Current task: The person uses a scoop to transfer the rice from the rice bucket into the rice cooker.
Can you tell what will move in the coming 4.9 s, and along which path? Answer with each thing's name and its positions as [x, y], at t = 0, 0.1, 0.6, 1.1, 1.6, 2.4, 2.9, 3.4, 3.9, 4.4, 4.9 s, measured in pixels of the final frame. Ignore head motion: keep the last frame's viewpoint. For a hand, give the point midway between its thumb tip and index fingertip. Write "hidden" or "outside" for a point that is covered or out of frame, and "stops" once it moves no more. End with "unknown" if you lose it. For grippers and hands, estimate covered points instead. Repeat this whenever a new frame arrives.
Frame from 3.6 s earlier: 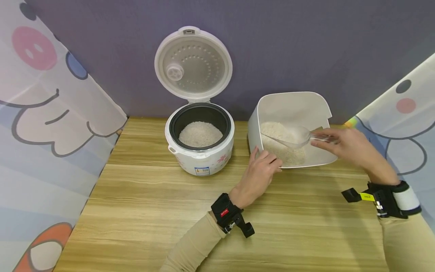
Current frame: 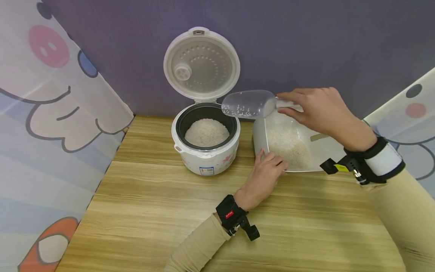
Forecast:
clear plastic rice scoop: [260, 104] [266, 106] [309, 123] [319, 137] [320, 136] [316, 147] [310, 157] [305, 157] [298, 158] stops
right hand: [282, 101] [287, 103] [337, 128] [346, 140] [339, 135] [336, 146] [329, 157] [322, 159] [312, 161] stops

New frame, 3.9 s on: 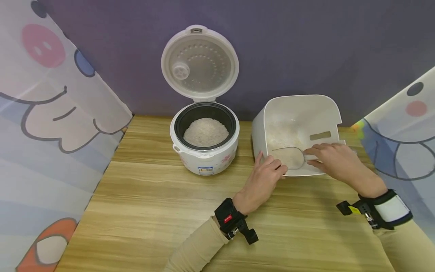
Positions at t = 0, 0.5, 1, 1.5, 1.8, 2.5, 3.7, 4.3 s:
clear plastic rice scoop: [298, 157] [293, 157] [295, 156] [298, 154] [299, 152] [302, 147] [300, 123] [255, 107]
right hand: [311, 161] [307, 161] [308, 159] [315, 157] [317, 156] [323, 151] [330, 122] [278, 100]

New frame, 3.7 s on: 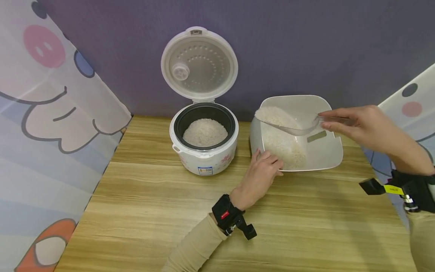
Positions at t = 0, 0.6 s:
clear plastic rice scoop: [298, 123] [254, 107]
right hand: [327, 122] [277, 101]

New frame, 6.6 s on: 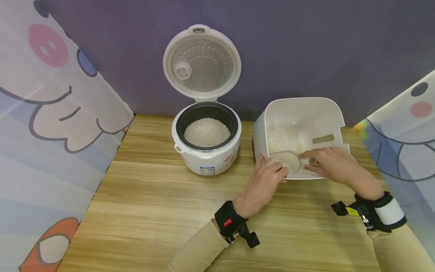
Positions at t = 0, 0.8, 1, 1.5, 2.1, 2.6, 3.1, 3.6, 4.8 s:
clear plastic rice scoop: [294, 161] [296, 160] [298, 160] [301, 157] [303, 150] [306, 147] [311, 141] [300, 124] [252, 101]
right hand: [305, 165] [309, 166] [313, 165] [319, 162] [323, 157] [330, 154] [340, 148] [332, 127] [271, 95]

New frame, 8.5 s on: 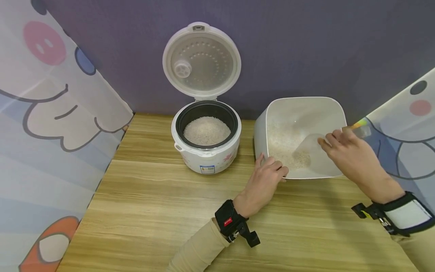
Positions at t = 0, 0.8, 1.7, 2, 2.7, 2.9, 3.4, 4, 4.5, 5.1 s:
clear plastic rice scoop: [317, 147] [315, 152] [300, 158] [300, 158] [295, 159] [294, 159] [295, 158] [300, 156] [302, 152] [306, 147]
right hand: [334, 138] [336, 150] [313, 162] [313, 162] [309, 162] [307, 161] [308, 161] [316, 158] [321, 155] [330, 151]

